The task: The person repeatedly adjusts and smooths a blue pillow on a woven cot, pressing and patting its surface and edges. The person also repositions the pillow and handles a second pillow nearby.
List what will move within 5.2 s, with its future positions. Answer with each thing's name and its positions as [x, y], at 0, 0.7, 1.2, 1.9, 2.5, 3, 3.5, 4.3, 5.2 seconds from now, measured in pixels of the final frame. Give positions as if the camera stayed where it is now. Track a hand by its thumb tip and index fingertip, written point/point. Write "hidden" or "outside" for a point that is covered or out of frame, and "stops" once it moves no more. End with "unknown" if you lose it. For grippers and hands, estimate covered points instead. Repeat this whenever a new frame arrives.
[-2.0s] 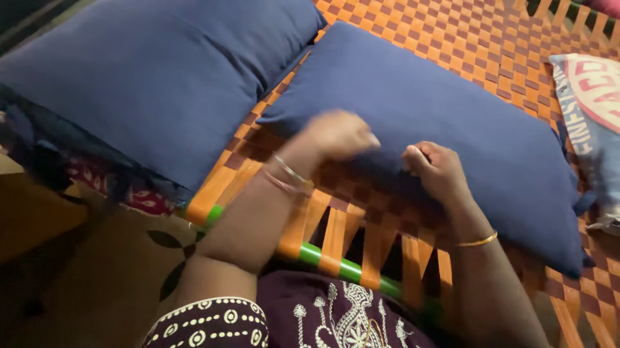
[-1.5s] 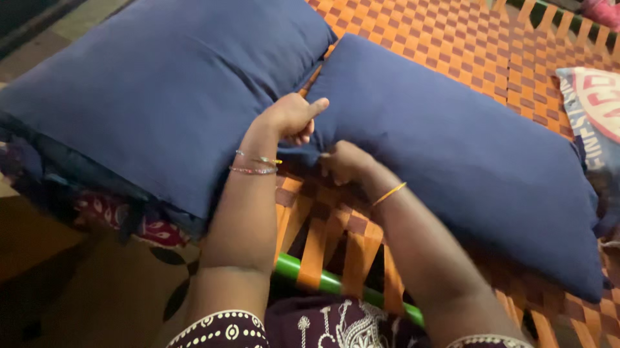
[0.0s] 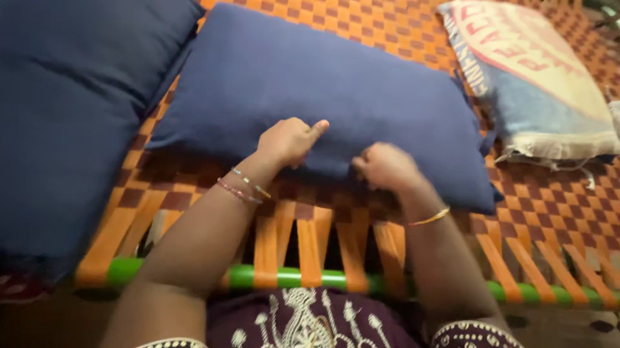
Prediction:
navy blue pillow with ties: [325, 108] [317, 103] [304, 99] [320, 127] [311, 127] [309, 129] [322, 126] [320, 127] [337, 139]
left hand: [327, 122]/[303, 158] [436, 157]/[403, 169] [437, 190]/[418, 185] [391, 182]/[388, 166] [341, 107]/[324, 75] [334, 105]/[319, 78] [339, 100]/[316, 77] [335, 97]/[316, 70] [246, 81]/[218, 45]
right hand: [351, 156]/[363, 171] [426, 167]/[425, 173] [435, 149]/[435, 159] [387, 120]/[390, 98] [345, 95]/[355, 73] [337, 92]/[338, 71] [330, 129]/[328, 100] [323, 109]/[318, 82] [312, 144]/[308, 113]

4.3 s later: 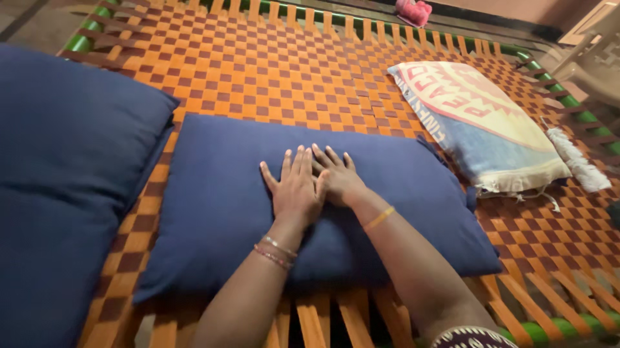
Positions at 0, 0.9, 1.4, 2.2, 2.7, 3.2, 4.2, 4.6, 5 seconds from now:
navy blue pillow with ties: [315, 198] [335, 213] [344, 211] [329, 204] [326, 206] [336, 209] [295, 205] [299, 211] [305, 207]
left hand: [326, 173]/[304, 149] [241, 173]/[213, 146] [244, 186]/[209, 164] [275, 133]/[246, 123] [220, 128]/[185, 125] [195, 195]/[147, 182] [362, 203]/[341, 169] stops
right hand: [313, 179]/[305, 154] [311, 219]/[303, 191] [311, 224]/[303, 195] [317, 222]/[308, 195] [317, 223]/[306, 196] [314, 221]/[303, 194] [381, 161]/[386, 143] [394, 144]/[408, 136] [448, 198]/[457, 183]

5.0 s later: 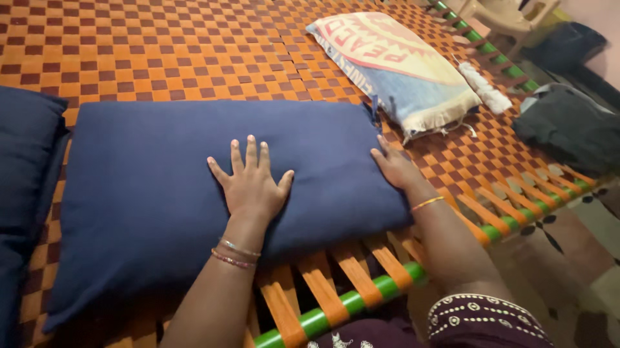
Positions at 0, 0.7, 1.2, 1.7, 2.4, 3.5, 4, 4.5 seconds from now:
navy blue pillow with ties: [232, 189] [226, 190] [231, 184] [234, 185] [227, 187] [237, 173] [272, 159] [278, 161]
left hand: [290, 173]/[261, 143] [291, 179]/[260, 148] [293, 171]/[261, 143] [338, 202]/[321, 166] [337, 200]/[319, 164] [332, 192]/[315, 158] [327, 188]/[306, 152] unknown
right hand: [373, 150]/[381, 135] [338, 135]/[344, 117] [366, 152]/[371, 131] [359, 184]/[365, 157] [344, 163]/[341, 138] [353, 122]/[364, 111] [318, 158]/[320, 135] [312, 156]/[313, 126]

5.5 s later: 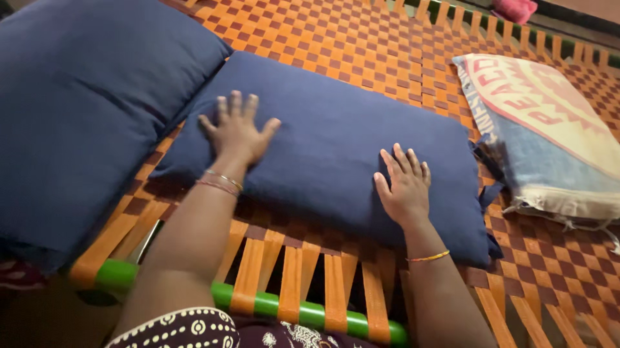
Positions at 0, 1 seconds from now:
left hand: [277, 120]/[250, 94] [279, 72]/[254, 59]
right hand: [377, 176]/[385, 151] [366, 173]/[371, 148]

